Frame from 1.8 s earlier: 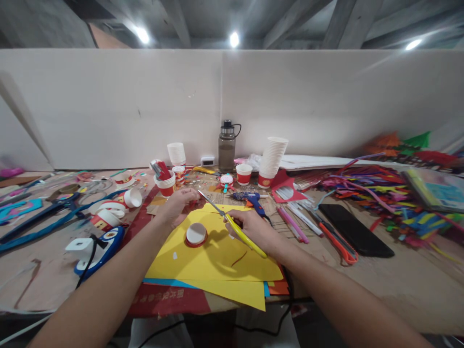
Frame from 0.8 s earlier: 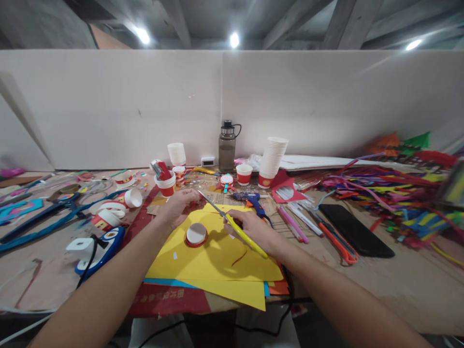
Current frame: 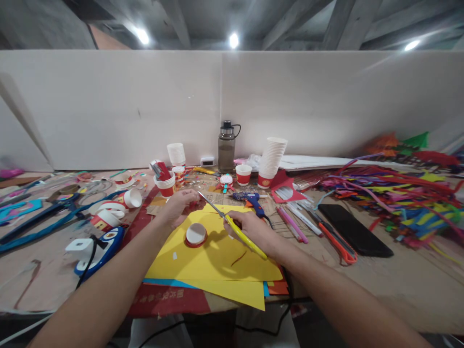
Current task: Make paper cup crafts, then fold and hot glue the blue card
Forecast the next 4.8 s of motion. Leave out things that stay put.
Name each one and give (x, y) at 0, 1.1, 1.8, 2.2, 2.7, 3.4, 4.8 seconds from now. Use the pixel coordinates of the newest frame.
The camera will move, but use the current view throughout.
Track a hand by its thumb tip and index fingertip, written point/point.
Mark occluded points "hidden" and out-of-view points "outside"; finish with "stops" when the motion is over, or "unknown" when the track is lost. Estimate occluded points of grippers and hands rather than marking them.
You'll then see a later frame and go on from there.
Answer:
scissors with yellow and red handles: (231, 221) (224, 231) (233, 234) (231, 222) (235, 226) stops
white paper cup base: (196, 233) (196, 233) (196, 233) (196, 233) (196, 233) (198, 236) (215, 205)
red round cup lid piece: (196, 243) (196, 243) (196, 243) (196, 243) (196, 243) (194, 245) (208, 202)
small red paper strip: (197, 197) (203, 198) (213, 207) (211, 224) (214, 220) hidden (215, 226)
left hand: (202, 198)/(199, 200) (205, 194)/(204, 195) (208, 200)/(207, 202) (196, 224)/(192, 222) (195, 225)/(190, 227) (202, 221)/(191, 236) (212, 212)/(217, 191)
right hand: (226, 227)/(228, 232) (212, 202)/(212, 201) (213, 213)/(216, 216) (218, 229)/(218, 232) (210, 221)/(213, 219) (209, 229)/(206, 230) (224, 200)/(223, 201)

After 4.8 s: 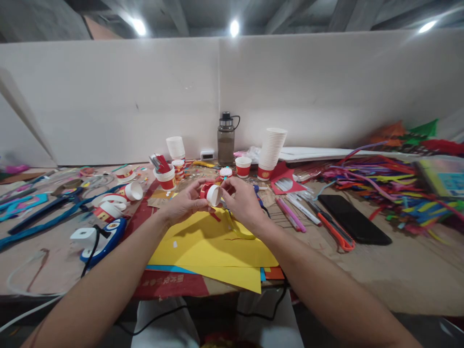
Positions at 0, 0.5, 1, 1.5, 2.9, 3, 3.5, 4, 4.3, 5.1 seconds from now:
white paper cup base: (214, 195) (211, 196) (210, 191) (216, 187) (199, 231) stops
red round cup lid piece: (206, 191) (204, 192) (202, 190) (206, 189) (189, 177) (187, 175) (195, 190) (198, 199) (200, 203) (195, 210)
left hand: (210, 202)/(215, 181) (211, 201)/(214, 183) (206, 196)/(212, 180) (206, 194)/(210, 177) (186, 172)/(194, 170) (181, 170)/(189, 167) (195, 191)/(197, 188) (200, 195)/(200, 193) (203, 199)/(203, 196) (199, 204)/(200, 202)
right hand: (222, 190)/(222, 191) (219, 193)/(217, 189) (209, 200)/(208, 181) (216, 194)/(215, 175) (194, 238)/(196, 228) (193, 246)/(193, 229) (227, 179)/(223, 185) (233, 174)/(229, 179) (246, 166)/(240, 170) (302, 148)/(294, 152)

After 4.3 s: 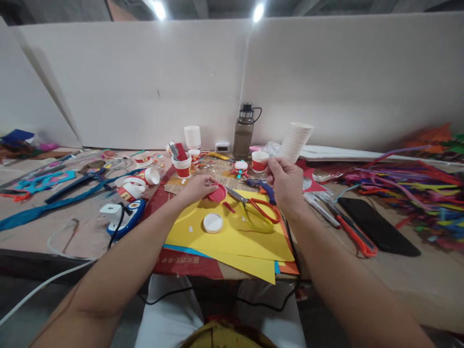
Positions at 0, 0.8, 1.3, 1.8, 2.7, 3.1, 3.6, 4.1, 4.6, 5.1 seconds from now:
white paper cup base: (213, 223) (213, 223) (213, 223) (215, 211) (220, 224) stops
red round cup lid piece: (216, 193) (211, 200) (210, 194) (213, 189) (208, 179) (208, 180) (210, 184) (218, 194) (218, 197) (218, 193)
small red paper strip: (229, 207) (229, 207) (229, 207) hidden hidden hidden (227, 190) (220, 183) hidden hidden
left hand: (219, 189)/(219, 187) (215, 194)/(216, 193) (213, 187)/(211, 188) (214, 183)/(213, 181) (211, 175)/(211, 172) (211, 175)/(212, 172) (213, 183)/(217, 177) (221, 191)/(224, 185) stops
right hand: (270, 159)/(262, 163) (336, 144)/(326, 148) (234, 196)/(232, 194) (215, 217)/(214, 203) (226, 207)/(233, 204) (225, 208)/(228, 200) (229, 199)/(232, 203) (223, 188)/(227, 194) (222, 190)/(224, 196) (228, 183)/(229, 185)

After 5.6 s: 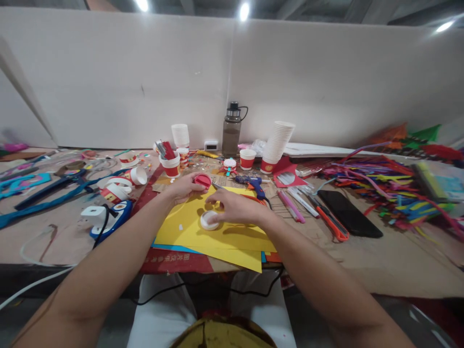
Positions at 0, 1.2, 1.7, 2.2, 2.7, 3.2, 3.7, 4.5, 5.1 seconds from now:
white paper cup base: (210, 220) (209, 223) (209, 223) (209, 223) (209, 223) (209, 223) (212, 215) (226, 189) (227, 191)
red round cup lid piece: (202, 180) (208, 189) (206, 194) (204, 194) (204, 194) (204, 194) (204, 194) (207, 194) (204, 185)
left hand: (208, 188)/(210, 176) (213, 197)/(216, 187) (209, 204)/(208, 188) (210, 180)/(210, 181) (225, 201)/(230, 201) (211, 179)/(214, 182) (197, 163)/(199, 171) (208, 202)/(210, 194) (207, 194)/(208, 182)
right hand: (210, 221)/(207, 205) (223, 185)/(222, 187) (236, 172)/(235, 176) (243, 165)/(242, 167) (230, 165)/(231, 164) (213, 200)/(211, 192) (207, 224)/(205, 212) (228, 183)/(225, 185) (230, 181)/(226, 187)

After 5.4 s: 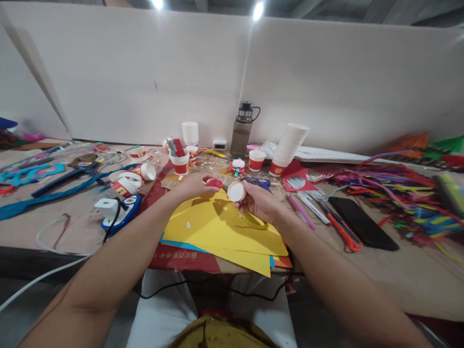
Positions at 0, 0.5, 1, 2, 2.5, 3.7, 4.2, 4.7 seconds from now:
white paper cup base: (236, 191) (234, 195) (221, 221) (221, 221) (221, 221) (211, 167) hidden hidden
red round cup lid piece: (213, 184) (211, 181) (208, 176) (214, 170) (213, 172) hidden hidden hidden
left hand: (218, 189)/(216, 180) (217, 184)/(211, 179) (214, 181)/(207, 175) (219, 176)/(209, 168) unknown
right hand: (241, 182)/(235, 189) (238, 185)/(231, 194) (224, 217)/(220, 205) (248, 209)/(247, 200) stops

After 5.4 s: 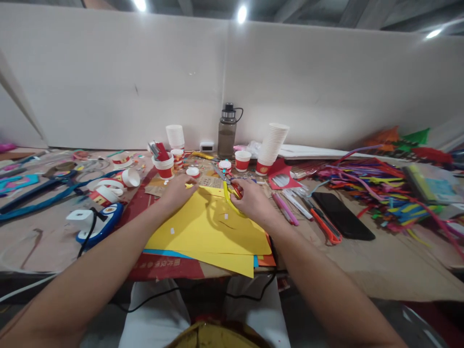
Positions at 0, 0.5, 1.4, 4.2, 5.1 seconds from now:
scissors with yellow and red handles: (228, 187) (261, 185) (270, 204) (287, 207) (287, 207)
yellow card sheet: (210, 221) (210, 221) (205, 222) (182, 167) (167, 141)
left hand: (198, 185)/(197, 183) (202, 196)/(200, 189) (193, 190)/(192, 192) (175, 158)/(179, 155) (150, 145)/(154, 142)
right hand: (232, 194)/(231, 183) (264, 188)/(266, 180) (260, 196)/(262, 190) (249, 169)/(246, 174) (221, 215)/(224, 197)

